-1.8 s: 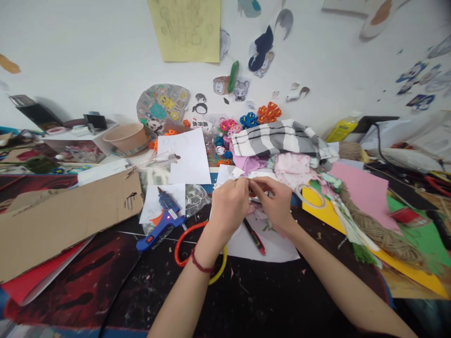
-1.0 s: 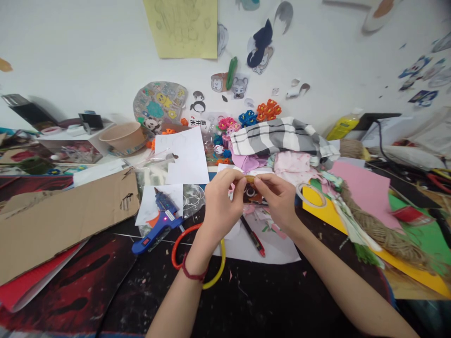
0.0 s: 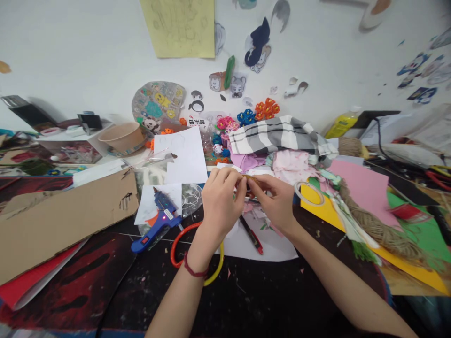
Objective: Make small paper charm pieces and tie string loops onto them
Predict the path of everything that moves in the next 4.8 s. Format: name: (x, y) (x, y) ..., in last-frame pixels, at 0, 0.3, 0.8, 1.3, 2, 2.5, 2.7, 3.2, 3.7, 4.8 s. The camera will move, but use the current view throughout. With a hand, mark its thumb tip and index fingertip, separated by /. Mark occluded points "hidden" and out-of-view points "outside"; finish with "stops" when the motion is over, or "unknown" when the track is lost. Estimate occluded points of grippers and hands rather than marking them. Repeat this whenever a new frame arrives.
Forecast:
orange and brown paper character charm: (249, 185) (251, 187) (252, 189) (251, 183) (249, 184) (252, 181) (253, 181) (252, 184) (251, 200) (249, 221)
left hand: (245, 179)/(244, 184) (244, 182)/(243, 190) (243, 183)/(243, 194) (238, 175)/(239, 181) (239, 176)/(243, 180) (210, 183)/(214, 185) (207, 190)/(215, 186) (237, 178)/(238, 174) (232, 180)/(235, 177) (235, 199)/(236, 201)
right hand: (250, 183)/(247, 180) (251, 186)/(247, 185) (251, 186)/(247, 186) (254, 177)/(251, 178) (250, 180)/(247, 177) (257, 172)/(251, 174) (259, 171)/(252, 175) (257, 173)/(248, 173) (264, 187)/(259, 184) (254, 206)/(249, 205)

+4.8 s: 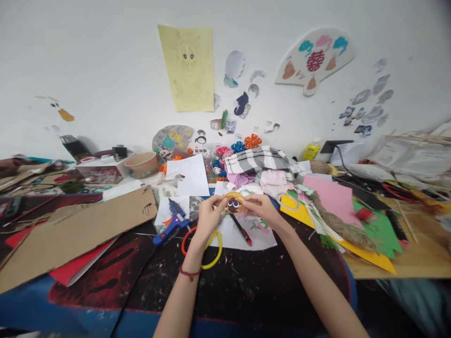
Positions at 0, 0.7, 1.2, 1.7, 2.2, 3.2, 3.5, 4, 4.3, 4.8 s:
orange and brown paper character charm: (234, 202) (267, 179) (236, 213) (235, 220) stops
bundle of jute twine: (336, 224) (336, 224) (336, 224) (333, 204) (333, 200) (300, 209) (341, 213) (342, 210) (343, 206) (363, 201)
left hand: (229, 199)/(230, 203) (213, 194)/(221, 199) (231, 207)/(231, 210) (226, 209)/(227, 208) (267, 216)/(267, 213) (276, 186)/(275, 190) (268, 196)/(265, 201) (254, 198)/(252, 204) (251, 208)/(249, 215) (247, 221)/(246, 226)
right hand: (242, 203)/(239, 205) (273, 184)/(271, 187) (275, 197)/(274, 194) (331, 206)/(333, 206) (336, 192)/(333, 186) (299, 216)/(298, 194) (343, 200)/(334, 207) (348, 193)/(349, 196) (365, 194)/(367, 197) (383, 194)/(389, 192)

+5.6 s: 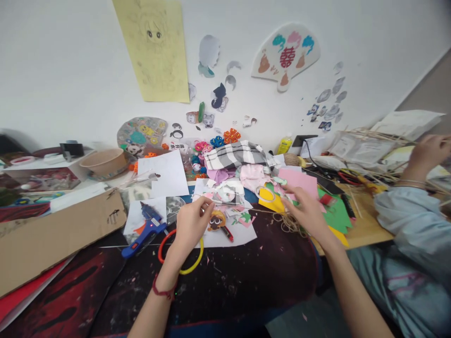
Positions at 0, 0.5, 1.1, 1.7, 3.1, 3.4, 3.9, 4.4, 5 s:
scissors with red and yellow handles: (185, 245) (185, 245) (191, 237) (256, 270) (277, 238) (275, 238) (253, 228) (187, 235) (179, 238)
short piece of jute twine: hidden hidden hidden hidden hidden hidden (285, 222) (258, 223) (244, 199)
left hand: (212, 205)/(212, 208) (198, 202)/(199, 205) (190, 240)/(182, 241) (264, 272)/(253, 265) (282, 240)/(264, 234) (279, 238)/(264, 230) (255, 227)/(244, 231) (190, 234)/(182, 241) (243, 205)/(236, 187)
right hand: (283, 203)/(283, 192) (281, 214)/(277, 213) (281, 213)/(278, 214) (286, 215)/(284, 214) (286, 218)/(283, 220) (284, 217)/(282, 220) (283, 213)/(280, 207) (255, 227)/(254, 222) (246, 201)/(247, 202)

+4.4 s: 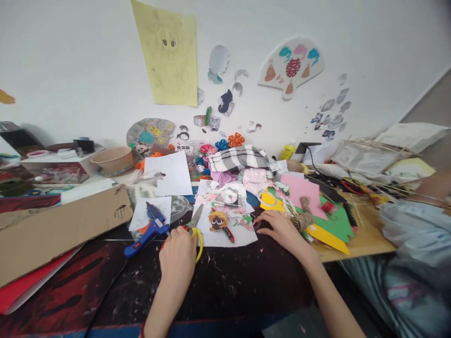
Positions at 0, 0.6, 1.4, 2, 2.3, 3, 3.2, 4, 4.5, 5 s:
short piece of jute twine: (260, 225) (247, 200) (232, 192) (221, 181) (221, 189) (218, 192) (217, 192) (221, 188) (210, 198) (207, 195)
left hand: (193, 232)/(185, 238) (246, 205)/(240, 188) (227, 198)/(224, 191) (195, 173)/(198, 178) unknown
right hand: (256, 229)/(256, 224) (250, 202)/(250, 203) (236, 191)/(237, 190) (247, 180)/(247, 179) (249, 190)/(249, 187) (248, 194)/(245, 191) (248, 192)/(244, 190) (223, 186)/(219, 182) (220, 213)/(228, 213) (219, 207)/(222, 214)

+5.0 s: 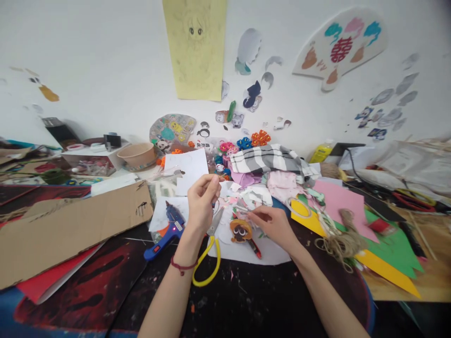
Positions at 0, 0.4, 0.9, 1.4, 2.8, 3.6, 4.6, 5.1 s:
short piece of jute twine: (233, 201) (232, 168) (259, 126) (257, 136) (246, 155) (252, 148) (256, 147) (261, 132)
left hand: (218, 177)/(223, 181) (228, 152)/(231, 156) (245, 118)/(246, 124) (259, 134)/(263, 131) (253, 138)/(254, 138) (251, 132)/(249, 133) (261, 142)/(257, 151) (264, 133)/(260, 144)
right hand: (246, 216)/(248, 223) (238, 172)/(222, 182) (290, 115)/(282, 120) (253, 130)/(247, 140) (253, 133)/(249, 156) (257, 131)/(256, 155) (262, 133)/(260, 152) (271, 129)/(266, 150)

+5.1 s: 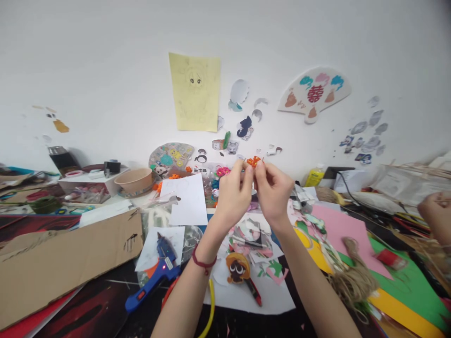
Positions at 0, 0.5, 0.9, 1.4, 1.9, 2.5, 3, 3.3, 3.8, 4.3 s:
short piece of jute twine: (250, 166) (251, 166) (246, 166) (253, 169) (257, 172) (248, 171) (252, 166) (256, 164) (262, 166) hidden
left hand: (253, 168)/(250, 178) (251, 166)/(249, 177) (248, 166)/(246, 177) (252, 171)/(250, 172) (256, 176)/(255, 174) (251, 174)/(252, 168) (249, 166)/(251, 158) (249, 170)/(257, 159) (249, 176)/(269, 167) (250, 184)/(277, 158)
right hand: (259, 164)/(256, 182) (257, 160)/(253, 180) (253, 166)/(251, 177) (256, 165)/(253, 179) (259, 164)/(258, 179) (253, 171)/(249, 175) (253, 168)/(252, 173) (254, 166)/(252, 178) (256, 166)/(256, 182) (260, 170)/(257, 180)

